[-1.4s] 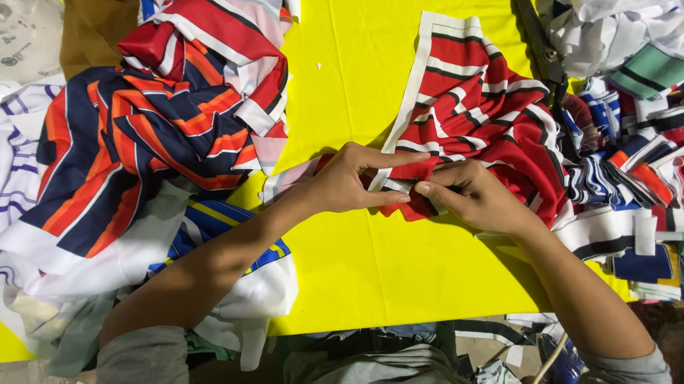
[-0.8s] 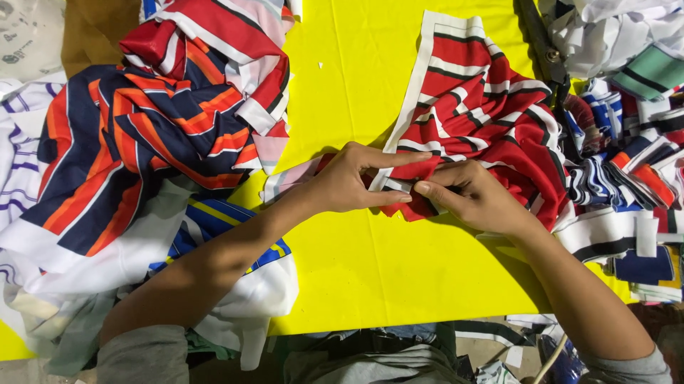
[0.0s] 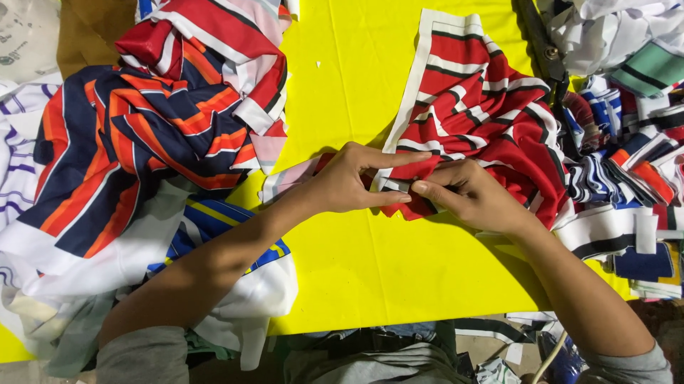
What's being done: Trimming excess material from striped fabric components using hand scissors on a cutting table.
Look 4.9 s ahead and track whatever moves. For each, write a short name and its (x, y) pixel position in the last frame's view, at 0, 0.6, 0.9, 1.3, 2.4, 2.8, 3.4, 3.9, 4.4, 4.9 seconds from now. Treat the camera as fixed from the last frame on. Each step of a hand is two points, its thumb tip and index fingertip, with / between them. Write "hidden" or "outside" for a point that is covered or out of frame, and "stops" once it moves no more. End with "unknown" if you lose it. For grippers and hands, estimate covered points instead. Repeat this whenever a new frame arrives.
red, white and black striped fabric panel: (480, 117) (479, 119) (480, 117) (480, 118) (480, 118) (481, 119) (478, 117) (476, 101) (497, 112) (497, 112)
small thread snips: (409, 183) (409, 185) (407, 183) (408, 183) (406, 182) (405, 183) (401, 183) (457, 127) (471, 121) (471, 121)
red fabric strip with black and white edge: (291, 179) (291, 181) (290, 180) (291, 179) (290, 179) (292, 179) (290, 179) (330, 106) (388, 180) (397, 158)
left hand: (409, 200)/(433, 152) (409, 203)/(433, 155) (407, 203)/(432, 154) (407, 204)/(430, 154) (405, 202)/(428, 152) (403, 203)/(427, 154) (405, 202)/(427, 150) (356, 112)/(343, 55) (397, 158)/(420, 138) (307, 111)/(320, 89)
right hand: (412, 189)/(446, 215) (412, 194)/(445, 219) (411, 190)/(443, 217) (411, 190)/(440, 217) (411, 187)/(438, 216) (412, 189)/(440, 217) (411, 189)/(435, 217) (451, 139)/(460, 113) (398, 205)/(414, 204) (480, 153)/(471, 142)

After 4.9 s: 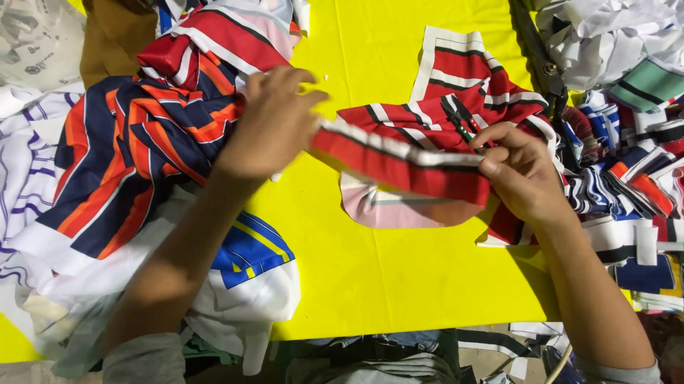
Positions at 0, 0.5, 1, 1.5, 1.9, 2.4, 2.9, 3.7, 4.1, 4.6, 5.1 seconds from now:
red fabric strip with black and white edge: (401, 165) (437, 157) (383, 160) (382, 161) (376, 157) (367, 153) (366, 153) (352, 148) (356, 146) (349, 156) (350, 164)
left hand: (315, 120)/(327, 99) (420, 206)/(432, 207) (377, 125)/(410, 110) (366, 130)/(401, 110) (359, 143)/(370, 102) (344, 128)/(363, 94) (336, 124)/(351, 91) (343, 117)/(342, 91) (341, 114)/(346, 91) (316, 91)/(327, 74) (314, 86)/(328, 69)
right hand: (481, 161)/(472, 151) (527, 184)/(485, 104) (457, 144)/(452, 135) (391, 225)/(426, 184) (393, 200)/(404, 173) (405, 202)/(411, 173) (389, 206)/(389, 203) (392, 195)/(386, 188) (393, 188)/(392, 183) (387, 231)/(395, 222) (384, 253)/(393, 250)

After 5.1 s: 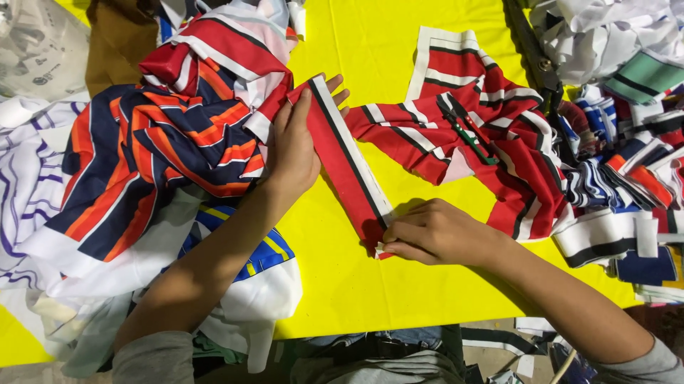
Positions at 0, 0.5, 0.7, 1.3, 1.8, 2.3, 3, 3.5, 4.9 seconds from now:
red, white and black striped fabric panel: (488, 119) (488, 119) (488, 119) (488, 119) (471, 109) (451, 127) (446, 214) (454, 165) hidden
small thread snips: (466, 128) (466, 128) (466, 128) (466, 128) (455, 116) (507, 109) (464, 165) (519, 113) (436, 148)
red fabric strip with black and white edge: (344, 162) (392, 191) (388, 189) (269, 58) (256, 47) stops
left hand: (307, 87)/(321, 70) (400, 177)/(430, 169) (406, 185)/(431, 166) (284, 55)/(189, 18) (374, 154)/(384, 138) (352, 136)/(347, 127) (353, 258)/(364, 252) (343, 109)/(357, 99) (388, 158)/(391, 155)
right hand: (379, 248)/(388, 246) (413, 183)/(415, 179) (409, 179)/(414, 178) (426, 160)/(434, 155) (459, 144)/(472, 124) (503, 120)/(503, 115) (446, 191)/(429, 129) (499, 117)/(492, 98) (440, 162)/(423, 124)

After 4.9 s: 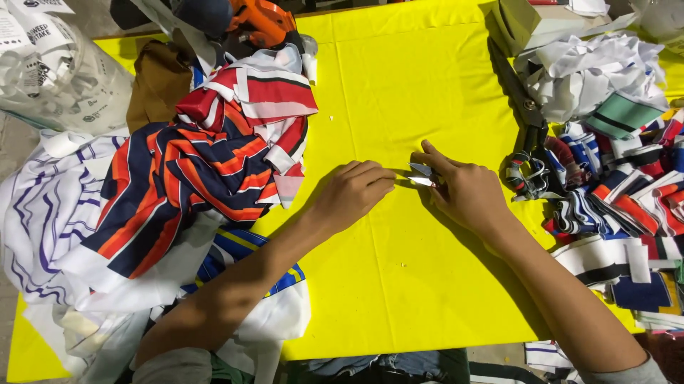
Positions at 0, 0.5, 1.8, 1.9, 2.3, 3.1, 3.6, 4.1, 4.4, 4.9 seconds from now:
left hand: (389, 187)/(392, 184) (383, 172)/(379, 177) (383, 176)/(384, 180) (383, 179)/(379, 184) (373, 168)/(379, 171) (382, 179)/(379, 185) (384, 182)/(382, 181) (380, 176)/(380, 179) (373, 162)/(376, 137) (358, 141)/(325, 156)

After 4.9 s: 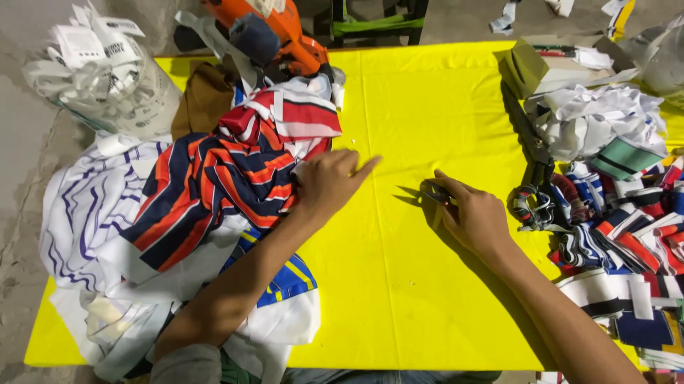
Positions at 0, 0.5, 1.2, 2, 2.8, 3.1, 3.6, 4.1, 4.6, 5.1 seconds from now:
small thread snips: (436, 193) (438, 195) (434, 196) (436, 198) (436, 198) (437, 197) (436, 197) (435, 197) (452, 194) (419, 222)
red fabric strip with black and white edge: (308, 115) (325, 128) (332, 132) (337, 135) (341, 140) (345, 142) (353, 142) (356, 148) (402, 189) (384, 192)
red fabric strip with black and white edge: (314, 148) (314, 148) (314, 148) (314, 148) (314, 148) (314, 148) (322, 198) (317, 202) (382, 232) (366, 223)
left hand: (380, 164)/(349, 175) (325, 145)/(319, 125) (333, 147)/(324, 129) (337, 149)/(328, 126) (339, 148)/(337, 136) (342, 150)/(339, 139) (344, 150)/(345, 140) (355, 154)/(352, 144) (390, 184)/(388, 168) (365, 194)/(382, 184)
right hand: (448, 207)/(440, 186) (441, 200)/(438, 189) (439, 205)/(435, 189) (438, 199)/(433, 190) (439, 199)/(432, 193) (438, 200)/(434, 191) (438, 200)/(433, 192) (436, 200)/(430, 193) (447, 192)/(440, 196) (412, 233)/(411, 187)

